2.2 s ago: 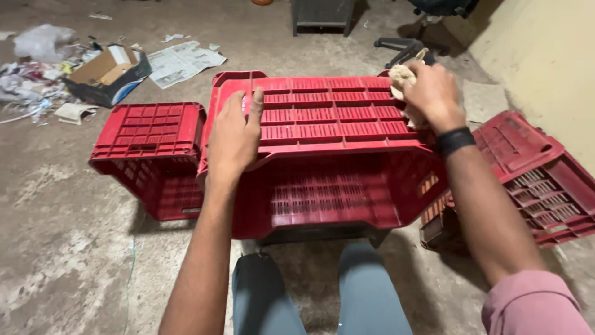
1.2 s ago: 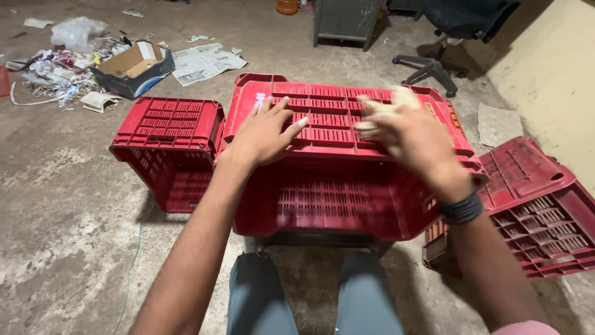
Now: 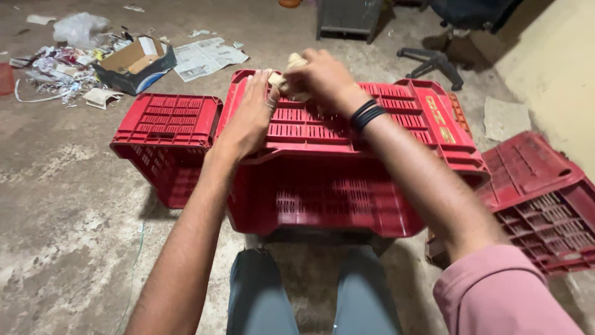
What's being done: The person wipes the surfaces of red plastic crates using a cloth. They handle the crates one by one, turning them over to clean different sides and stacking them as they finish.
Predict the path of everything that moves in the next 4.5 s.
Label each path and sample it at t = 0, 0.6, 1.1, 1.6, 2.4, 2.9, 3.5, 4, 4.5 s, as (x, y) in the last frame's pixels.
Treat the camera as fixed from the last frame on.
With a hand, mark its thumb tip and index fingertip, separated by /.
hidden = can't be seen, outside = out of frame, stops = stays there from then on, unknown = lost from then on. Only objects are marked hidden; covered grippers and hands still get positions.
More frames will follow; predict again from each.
large red plastic crate: (342, 154) (339, 158) (340, 156) (338, 158) (338, 161) (331, 158) (336, 158) stops
beige cloth: (292, 76) (437, 109) (308, 105) (418, 95) (424, 87) (463, 128) (353, 117) (396, 118) (346, 119)
left hand: (277, 90)/(265, 70) (286, 107)/(254, 86) (263, 96)/(258, 94) (281, 114)/(252, 99) (270, 119)/(258, 106) (271, 113)/(258, 97) (269, 110)/(258, 100) (262, 105)/(247, 91) (245, 88)/(249, 99)
right hand: (299, 86)/(284, 74) (444, 105)/(440, 87) (285, 136)/(270, 123) (433, 98)/(421, 81) (415, 101)/(421, 76) (447, 145)/(473, 112) (347, 154)/(349, 122) (385, 154)/(393, 117) (356, 159)/(347, 128)

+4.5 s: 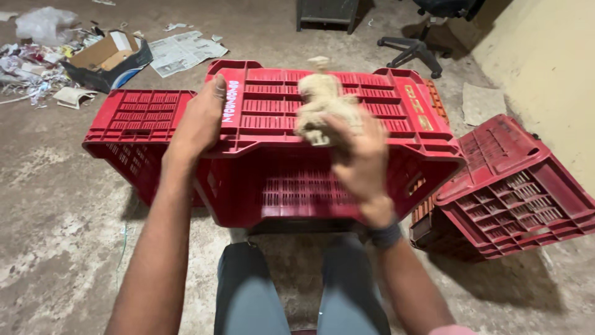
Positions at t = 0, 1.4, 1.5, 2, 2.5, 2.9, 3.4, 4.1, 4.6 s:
beige cloth: (325, 107) (228, 111) (212, 102) (221, 55) (216, 78) (218, 60) (232, 86) (313, 56) (297, 62)
left hand: (219, 78)/(226, 90) (187, 69)/(235, 71) (161, 71)/(219, 70) (186, 77)/(207, 67) (195, 74)/(198, 60) (219, 82)/(208, 61) (215, 88)/(213, 70) (244, 98)/(228, 80) (248, 101)/(215, 70)
right hand: (338, 148)/(326, 116) (240, 153)/(213, 127) (230, 137)/(194, 113) (210, 75)/(205, 67) (222, 113)/(213, 103) (215, 74)/(215, 70) (244, 119)/(233, 102) (316, 76)/(306, 64) (304, 87)/(297, 78)

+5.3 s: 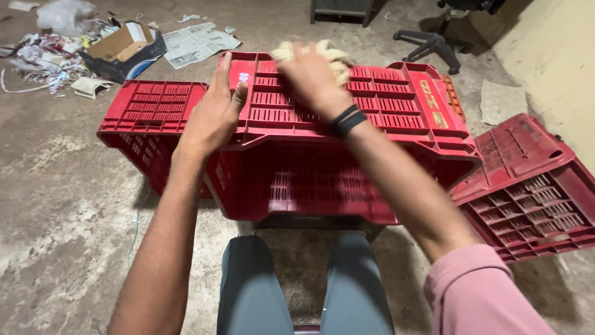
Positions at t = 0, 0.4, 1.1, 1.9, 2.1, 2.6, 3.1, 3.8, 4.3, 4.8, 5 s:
large red plastic crate: (333, 141) (336, 142) (336, 141) (325, 140) (327, 138) (329, 138) (327, 140) (318, 131) (295, 141) (274, 143) (271, 143)
beige cloth: (316, 60) (285, 99) (419, 78) (449, 120) (414, 110) (394, 119) (444, 120) (488, 121) (452, 88) (377, 121) (367, 79)
left hand: (246, 84)/(222, 53) (226, 78)/(222, 74) (258, 109)/(223, 80) (203, 110)/(195, 93) (203, 103)/(197, 92) (174, 80)/(188, 84) (221, 167)/(232, 160) (140, 113)/(181, 119) (120, 82)/(166, 94) (342, 153)/(319, 108) (328, 165)/(302, 117)
right hand: (288, 74)/(275, 64) (282, 135)/(256, 128) (428, 99)/(418, 66) (468, 152)/(444, 111) (385, 135)/(364, 101) (421, 150)/(425, 111) (428, 167)/(424, 168) (471, 141)/(457, 133) (465, 91)/(497, 68) (381, 128)/(385, 96) (368, 92)/(365, 58)

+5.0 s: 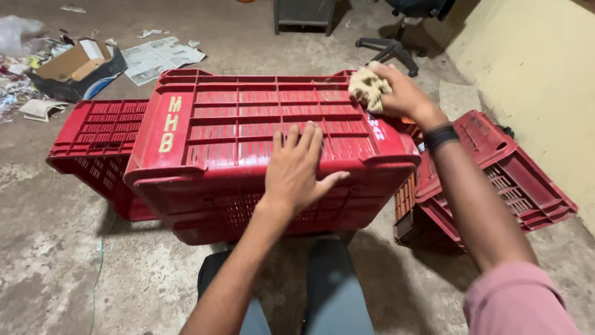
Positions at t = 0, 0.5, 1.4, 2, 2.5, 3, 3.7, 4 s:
large red plastic crate: (274, 156) (248, 158) (209, 153) (233, 166) (241, 172) (228, 180) (221, 173) (226, 177)
beige cloth: (368, 87) (366, 131) (267, 134) (272, 161) (146, 174) (230, 181) (131, 114) (136, 118)
left hand: (345, 175)/(315, 129) (320, 172)/(289, 124) (228, 145)/(218, 129) (135, 134)/(117, 121) (131, 147)/(118, 139) (74, 141)/(112, 133) (44, 132)/(67, 120) (67, 139)/(71, 126)
right hand: (370, 100)/(364, 67) (378, 144)/(370, 118) (275, 145)/(266, 116) (274, 171)/(283, 139) (145, 193)/(119, 176) (233, 196)/(223, 179) (99, 143)/(88, 127) (90, 135)/(82, 107)

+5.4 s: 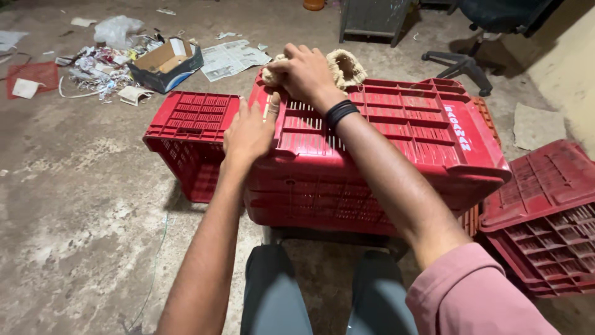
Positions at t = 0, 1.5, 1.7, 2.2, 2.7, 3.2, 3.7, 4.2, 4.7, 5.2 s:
large red plastic crate: (367, 158) (364, 153) (355, 153) (358, 156) (365, 154) (360, 158) stops
beige cloth: (321, 70) (311, 71) (368, 70) (429, 73) (327, 63) (495, 111) (428, 121) (422, 105) (399, 112) (390, 102)
left hand: (277, 101)/(254, 101) (313, 107)/(293, 98) (296, 114)/(289, 98) (297, 113)/(292, 101) (296, 111)/(293, 99) (298, 115)/(290, 99) (299, 123)/(316, 104) (293, 121)/(306, 109) (316, 133)/(330, 116) (312, 119)/(315, 104)
right hand: (271, 73)/(261, 66) (310, 86)/(299, 66) (364, 91)/(361, 64) (422, 83)/(427, 62) (326, 82)/(319, 58) (492, 122)/(491, 93) (423, 134)/(420, 109) (411, 114)/(418, 95) (396, 123)/(391, 97) (381, 109)/(385, 91)

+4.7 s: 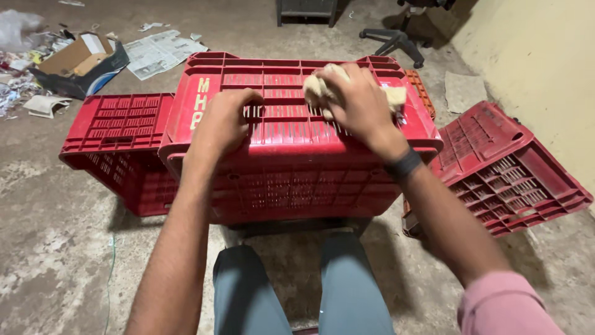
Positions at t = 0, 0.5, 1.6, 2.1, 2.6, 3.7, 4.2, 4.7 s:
beige cloth: (330, 87) (321, 78) (296, 119) (342, 107) (204, 74) (316, 62) (265, 60) (373, 68)
left hand: (248, 120)/(260, 100) (241, 105)/(241, 89) (210, 69)/(213, 86) (189, 58)/(186, 60) (145, 58)/(190, 52) (191, 68)/(196, 74) (204, 73)/(185, 54) (202, 68)/(194, 68)
right hand: (330, 99)/(320, 72) (313, 86)/(315, 67) (290, 156)/(288, 126) (323, 122)/(340, 85) (197, 100)/(171, 84) (339, 76)/(310, 57) (242, 81)/(219, 71) (391, 91)/(365, 68)

